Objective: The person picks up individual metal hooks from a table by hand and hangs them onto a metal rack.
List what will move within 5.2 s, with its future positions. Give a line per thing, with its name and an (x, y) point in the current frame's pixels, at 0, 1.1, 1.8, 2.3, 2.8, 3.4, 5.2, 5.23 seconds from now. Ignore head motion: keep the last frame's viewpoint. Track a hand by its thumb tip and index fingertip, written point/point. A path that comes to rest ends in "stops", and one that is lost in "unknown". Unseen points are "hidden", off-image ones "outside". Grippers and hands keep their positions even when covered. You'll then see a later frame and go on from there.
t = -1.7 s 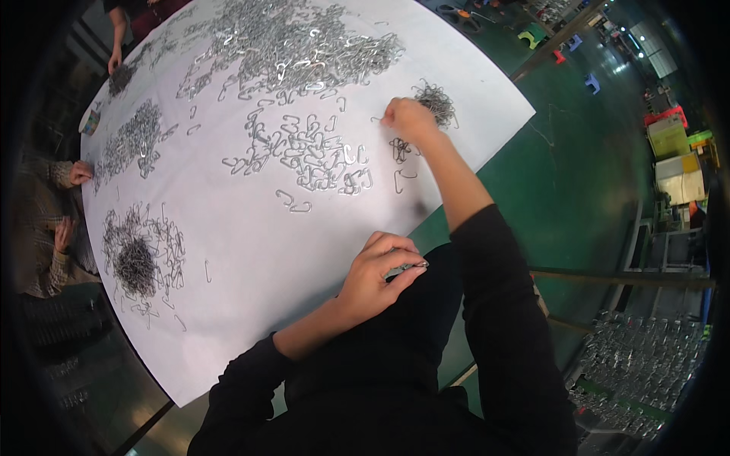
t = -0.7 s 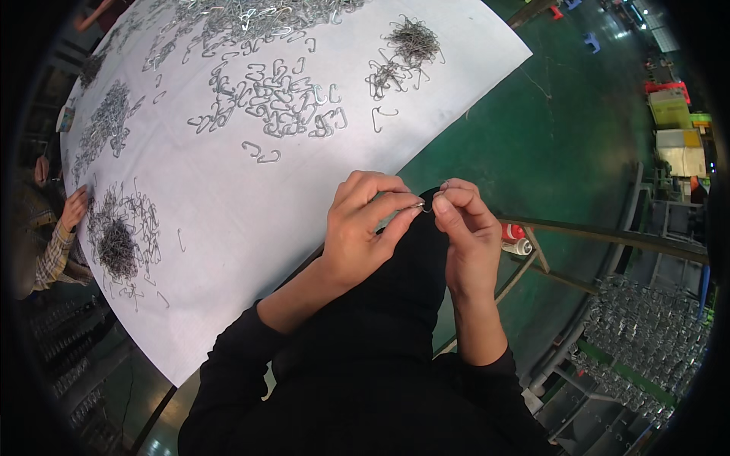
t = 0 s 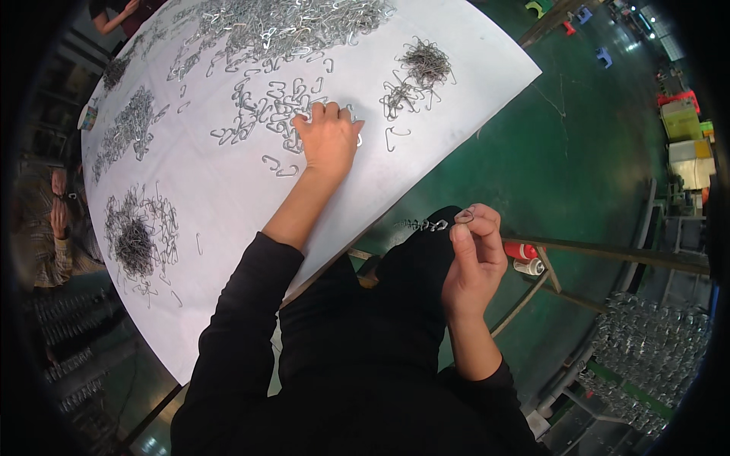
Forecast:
long chain of metal hooks: (429, 225) (413, 218) (416, 207) (396, 219) (394, 219) (396, 225) (413, 224) (413, 224)
left hand: (354, 124)/(344, 119) (410, 208)/(411, 200) (406, 211)/(405, 203) (393, 225)/(393, 218) (390, 225)/(388, 221) (392, 232)/(388, 226) (357, 139)/(345, 122) (358, 137)/(346, 121)
right hand: (451, 229)/(459, 224) (419, 221)/(426, 215) (420, 213)/(425, 205) (402, 107)/(404, 110) (386, 94)/(392, 99) (377, 106)/(388, 105) (440, 229)/(445, 223) (439, 228)/(444, 222)

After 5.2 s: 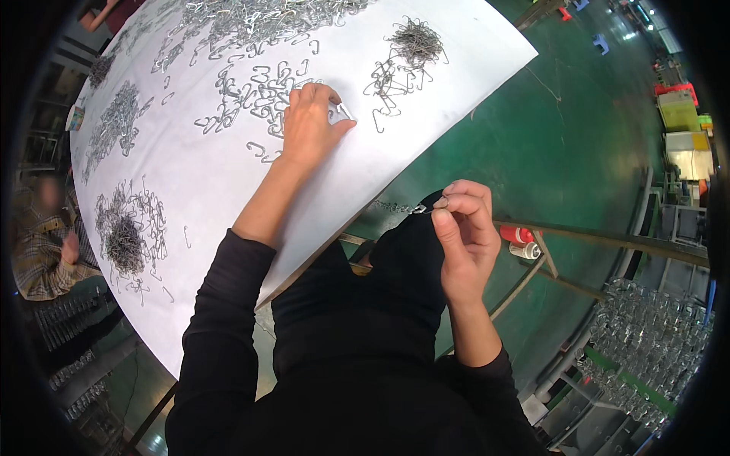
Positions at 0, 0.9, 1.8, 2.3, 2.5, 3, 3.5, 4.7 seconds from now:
long chain of metal hooks: (405, 209) (402, 186) (347, 223) (350, 220) (376, 199) (395, 207) (400, 213) (375, 206)
thin wire hook: hidden hidden hidden hidden (384, 94) (418, 193) (440, 201) hidden
flat silver hook: (344, 112) (401, 184) hidden hidden hidden hidden hidden hidden
left hand: (346, 119)/(334, 103) (395, 187)/(391, 182) (378, 210)/(381, 201) (374, 206)/(377, 197) (371, 201)/(374, 190) (383, 206)/(383, 181) (314, 139)/(315, 126) (367, 204)/(365, 193)
right hand: (432, 213)/(438, 207) (416, 184)/(418, 179) (383, 102)/(390, 101) (378, 96)/(386, 93) (383, 102)/(387, 101) (418, 208)/(419, 203) (425, 217)/(435, 207) (390, 174)/(388, 168)

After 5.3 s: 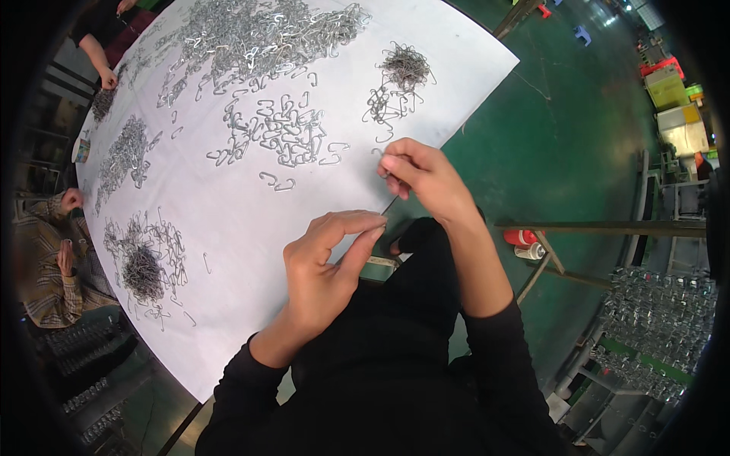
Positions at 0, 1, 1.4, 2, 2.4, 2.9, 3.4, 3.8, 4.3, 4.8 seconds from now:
long chain of metal hooks: (382, 228) (437, 220) (498, 226) (623, 355) (630, 388) (630, 418) (634, 426) (636, 425) (627, 415) (627, 415)
thin wire hook: (379, 154) (456, 215) (631, 241) hidden hidden hidden hidden hidden hidden hidden
left hand: (372, 232)/(376, 221) (426, 237)/(441, 202) (392, 203)/(410, 159) (446, 207)/(471, 180) (358, 200)/(367, 174) (358, 216)/(355, 177) (360, 215)/(358, 179) (361, 212)/(359, 177) (354, 213)/(348, 177) (351, 205)/(351, 175)
right hand: (381, 160)/(380, 166) (458, 222)/(457, 217) (634, 245)/(628, 227) unknown

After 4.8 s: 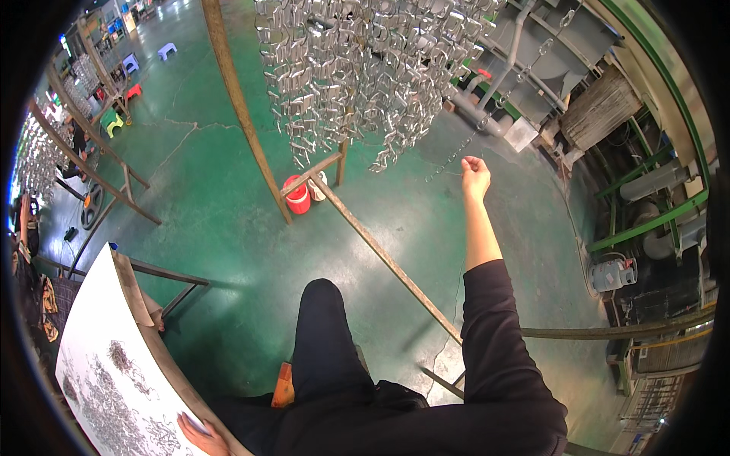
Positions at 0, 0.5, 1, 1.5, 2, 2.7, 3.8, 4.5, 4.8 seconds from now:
long chain of metal hooks: (522, 75) (522, 75) (523, 77) (515, 96) stops
short chain of metal hooks: hidden hidden hidden (445, 176) (406, 246) (382, 253) (329, 276) (287, 300) (274, 317)
right hand: (463, 159)/(465, 159) (457, 159)/(462, 158) (459, 151)/(463, 152) (459, 160)/(460, 160) (432, 224)/(433, 222) (412, 227)/(410, 220) (474, 158)/(479, 158) (352, 282)/(353, 276) (296, 316)/(296, 309)

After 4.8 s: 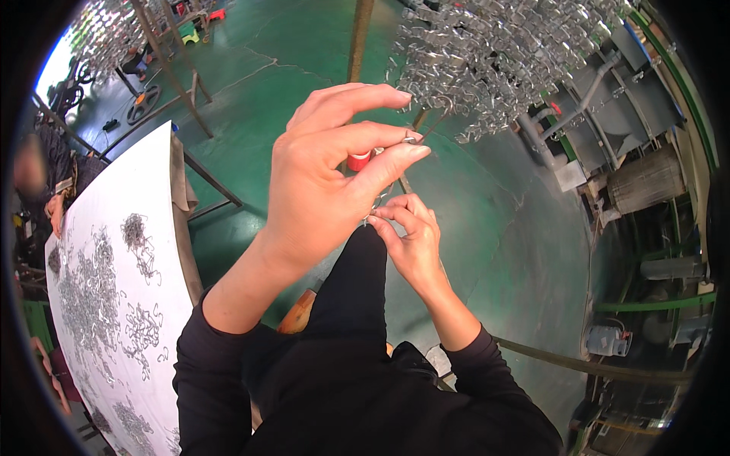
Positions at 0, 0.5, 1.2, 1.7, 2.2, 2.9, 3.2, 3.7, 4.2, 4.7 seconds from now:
short chain of metal hooks: (381, 196) (309, 188) (203, 286) (181, 308) (189, 300) (190, 292) (192, 300) (185, 301) (189, 312) (184, 311)
flat silver hook: hidden hidden hidden hidden hidden (151, 294) (174, 285) (184, 299) (189, 309) (183, 309)
left hand: (404, 152)/(411, 135) (307, 202)/(307, 184) (196, 298)/(183, 282) (159, 325)/(157, 319) (165, 304)/(160, 301) (159, 300)/(156, 299) (171, 288)/(171, 284) (187, 304)/(181, 300) (193, 313)/(186, 310) (185, 315)/(181, 310)
right hand: (373, 222)/(378, 215) (345, 238)/(348, 215) (206, 283)/(211, 280) (182, 291)/(184, 286) (190, 283)/(190, 280) (193, 286)/(190, 284) (195, 294)/(192, 290) (187, 279)/(185, 274) (161, 268)/(160, 263) (158, 278)/(162, 276)

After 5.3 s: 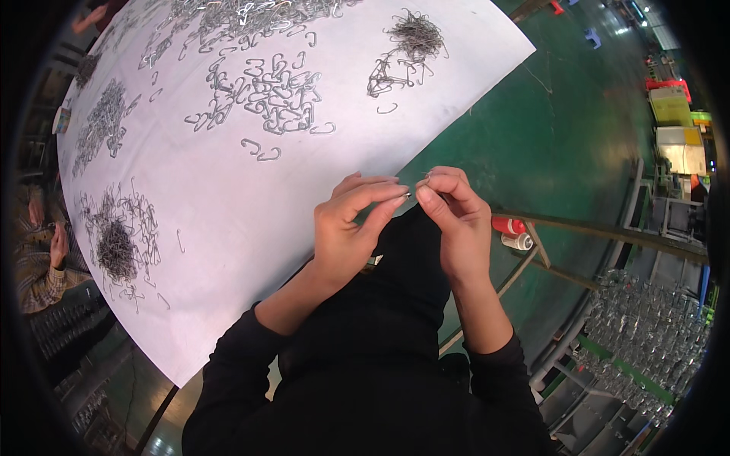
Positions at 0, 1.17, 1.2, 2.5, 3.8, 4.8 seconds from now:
short chain of metal hooks: (404, 197) (418, 208) (418, 208) (410, 215) (418, 202) (397, 207)
thin wire hook: (423, 180) (441, 200) (442, 200) hidden hidden hidden
flat silver hook: (323, 129) (331, 119) (335, 123) (309, 131) (424, 199) (406, 205)
left hand: (395, 201)/(399, 191) (323, 125)/(323, 118) (325, 128)/(323, 121) (300, 137)/(298, 130) (407, 204)/(413, 194) (390, 211)/(393, 202)
right hand: (421, 193)/(420, 187) (435, 210)/(439, 204) (435, 210)/(439, 204) (420, 216)/(425, 210) (434, 198)/(435, 187) (377, 85)/(381, 93)

